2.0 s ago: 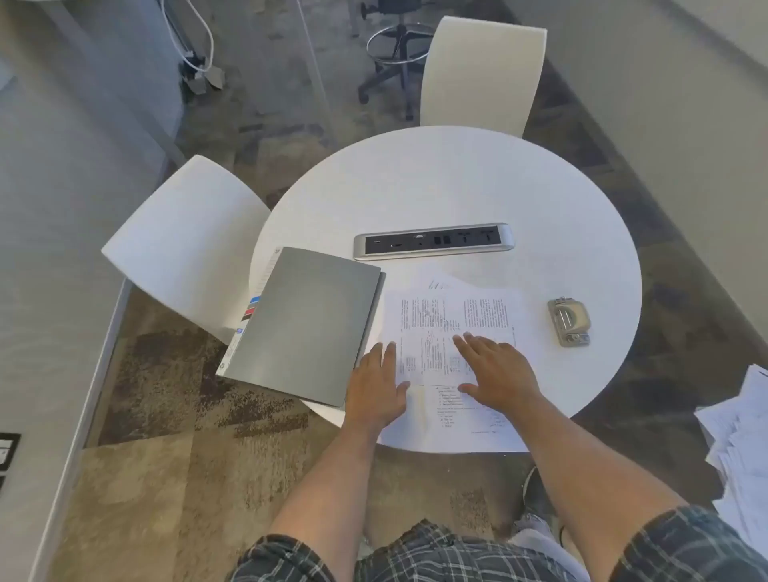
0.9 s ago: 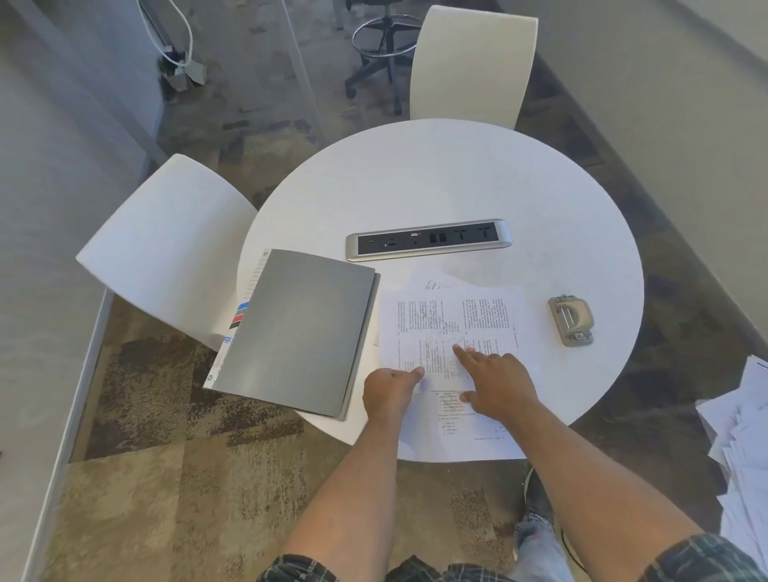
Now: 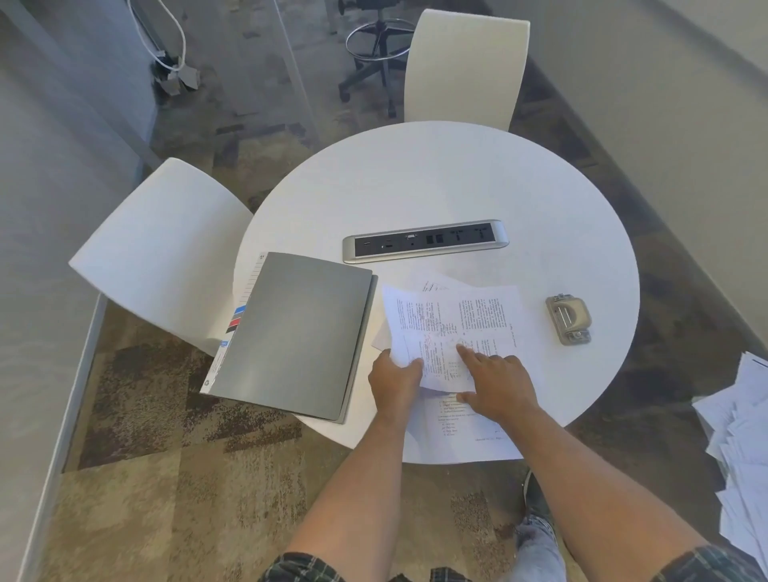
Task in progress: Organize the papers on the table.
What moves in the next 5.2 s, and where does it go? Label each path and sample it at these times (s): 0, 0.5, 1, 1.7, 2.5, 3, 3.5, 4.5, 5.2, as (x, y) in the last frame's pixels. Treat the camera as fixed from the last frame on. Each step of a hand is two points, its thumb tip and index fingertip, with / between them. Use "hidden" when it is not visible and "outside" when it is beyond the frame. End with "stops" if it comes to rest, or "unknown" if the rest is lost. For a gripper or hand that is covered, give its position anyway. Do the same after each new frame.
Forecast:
stack of printed papers: (444, 418) (432, 391) (441, 376) (439, 376) (442, 369) (417, 334) (430, 327) (395, 270) (396, 274)
single printed sheet: (454, 336) (472, 327) (492, 330) (493, 327) (492, 326) (471, 302) (476, 306) (496, 378) (496, 378)
left hand: (417, 362)/(408, 357) (385, 323)/(400, 338) (408, 349)/(386, 342) (404, 354)/(382, 340) (408, 348)/(402, 352) (383, 296)/(384, 307) (395, 270)/(394, 273) (358, 261)/(362, 248) (343, 241)/(344, 263)
right hand: (453, 391)/(460, 341) (473, 376)/(470, 352) (471, 356)/(472, 333) (473, 360)/(471, 334) (476, 354)/(470, 330) (476, 337)/(475, 308) (472, 329)/(471, 295) (409, 297)/(422, 265) (434, 302)/(446, 294)

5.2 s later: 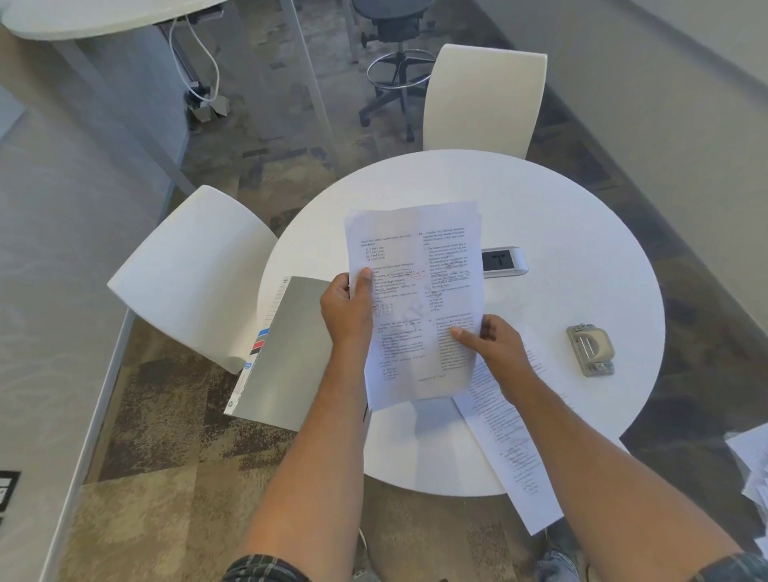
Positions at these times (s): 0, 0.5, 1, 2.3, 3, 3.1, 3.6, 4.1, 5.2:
stack of printed papers: (418, 305) (424, 340) (412, 376) (413, 387) (459, 474) (455, 444) (427, 370) (451, 342) (459, 327)
single printed sheet: (522, 430) (522, 430) (537, 421) (530, 382) (432, 462) (432, 463) hidden hidden hidden
left hand: (367, 272)/(368, 293) (398, 331)/(392, 314) (384, 366)/(380, 352) (392, 376)/(396, 362) (408, 340)/(416, 342) (412, 357)/(411, 347) (411, 359)/(417, 331) (425, 347)/(416, 321) (408, 351)/(412, 349)
right hand: (455, 332)/(466, 323) (468, 351)/(474, 354) (471, 420)/(490, 387) (503, 373)/(497, 356) (409, 382)/(402, 368) (418, 385)/(406, 375) (469, 336)/(494, 305) (486, 332)/(485, 314) (500, 346)/(499, 339)

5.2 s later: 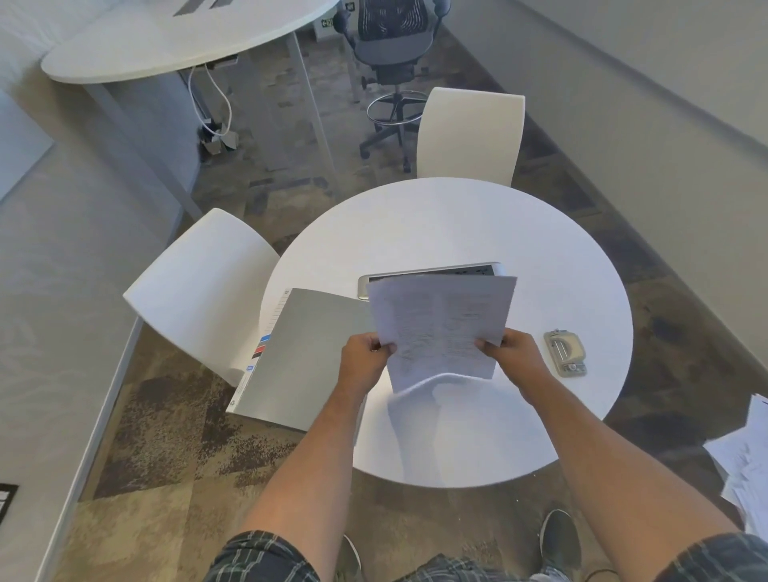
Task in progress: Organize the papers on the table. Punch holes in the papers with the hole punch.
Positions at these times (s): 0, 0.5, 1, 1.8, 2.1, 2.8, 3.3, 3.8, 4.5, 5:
stack of printed papers: (440, 328) (441, 347) (447, 371) (449, 382) stops
metal hole punch: (565, 353) (565, 353) (565, 353) (565, 353) (562, 346) (533, 360) (515, 364) (511, 366) stops
left hand: (395, 349)/(399, 348) (413, 350)/(410, 339) (404, 376)/(403, 378) (407, 390)/(403, 390) (409, 387)/(404, 389) (409, 390)/(405, 391) (406, 393)/(402, 393) stops
right hand: (477, 344)/(475, 337) (474, 339)/(470, 331) (492, 368)/(486, 361) (504, 381)/(509, 386) (551, 349)/(565, 341) (546, 351)/(544, 344) (524, 356)/(528, 357) (519, 357)/(523, 359) stops

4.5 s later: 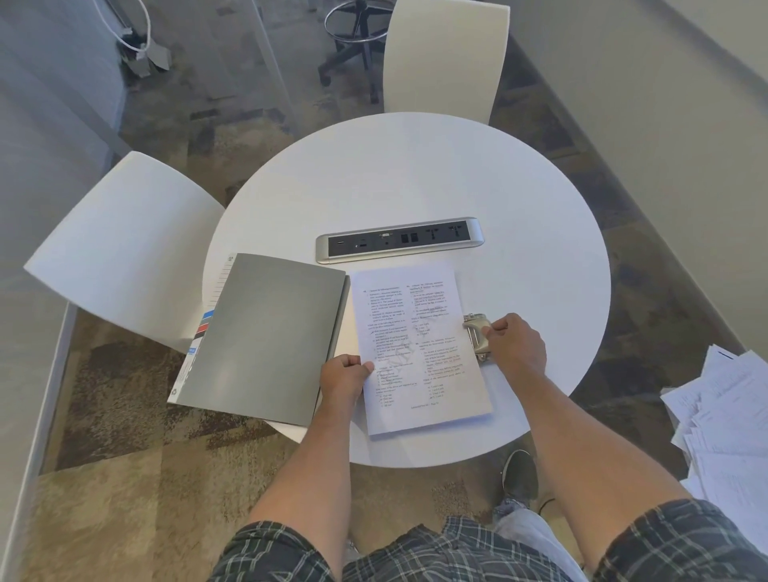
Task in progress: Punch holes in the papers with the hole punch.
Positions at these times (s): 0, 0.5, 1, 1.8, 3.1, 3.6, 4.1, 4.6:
right hand: (490, 330)/(494, 333) (490, 329)/(496, 333) (491, 329)/(496, 333) (491, 330)/(496, 333) (489, 331)/(494, 334) (481, 331)/(498, 342) (481, 331)/(506, 347) (487, 333)/(508, 342)

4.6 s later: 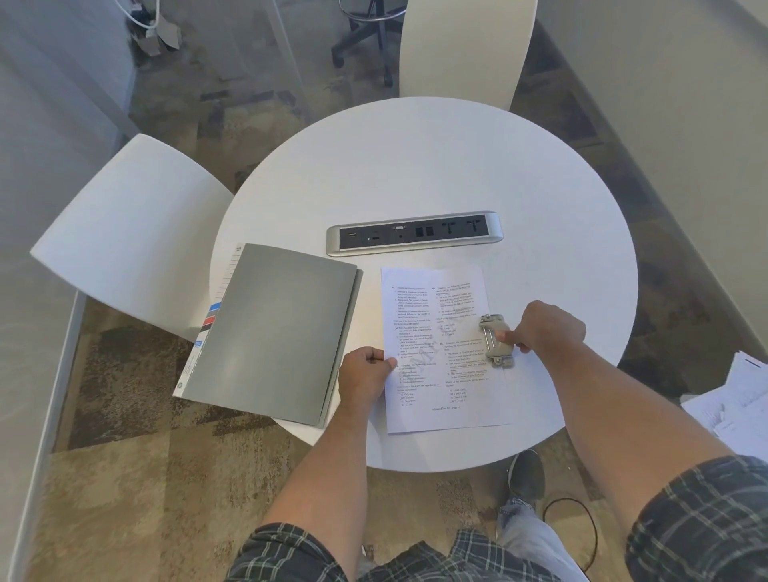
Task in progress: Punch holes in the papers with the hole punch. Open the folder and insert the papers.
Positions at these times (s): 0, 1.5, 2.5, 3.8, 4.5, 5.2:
stack of printed papers: (442, 347) (441, 350) (476, 346) stops
metal hole punch: (499, 341) (519, 339) (559, 332) stops
left hand: (394, 363)/(389, 365) (393, 362)/(388, 366) (425, 362)/(423, 357) (340, 365)/(314, 329) (336, 359)/(320, 329) (325, 370)/(310, 329)
right hand: (505, 336)/(527, 346) (529, 332)/(537, 344) (479, 369)/(474, 348) (353, 401)/(337, 381) (373, 426)/(339, 400) (366, 414)/(329, 388)

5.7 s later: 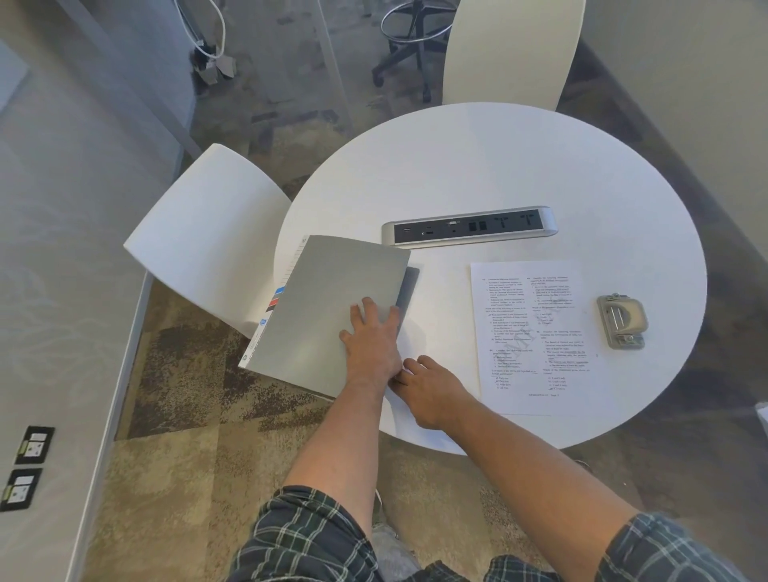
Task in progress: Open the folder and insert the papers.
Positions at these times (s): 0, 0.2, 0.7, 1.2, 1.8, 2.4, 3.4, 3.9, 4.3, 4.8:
gray ring binder folder: (331, 317) (333, 318) (356, 320) (390, 334) (339, 333) (341, 338) stops
left hand: (389, 351)/(391, 309) (391, 345)/(390, 315) (414, 324)/(413, 313) (399, 287)/(415, 269) (236, 274)/(224, 263) (242, 331)/(230, 313) (362, 372)/(343, 331) (362, 371)/(344, 335) (363, 381)/(346, 341) (367, 385)/(348, 343)
right hand: (411, 392)/(387, 368) (414, 399)/(392, 373) (425, 387)/(424, 361) (462, 380)/(432, 361) (432, 376)/(427, 337) (450, 373)/(448, 362) (449, 376)/(436, 325) (386, 376)/(365, 335) (381, 385)/(357, 340) (431, 324)/(425, 304)

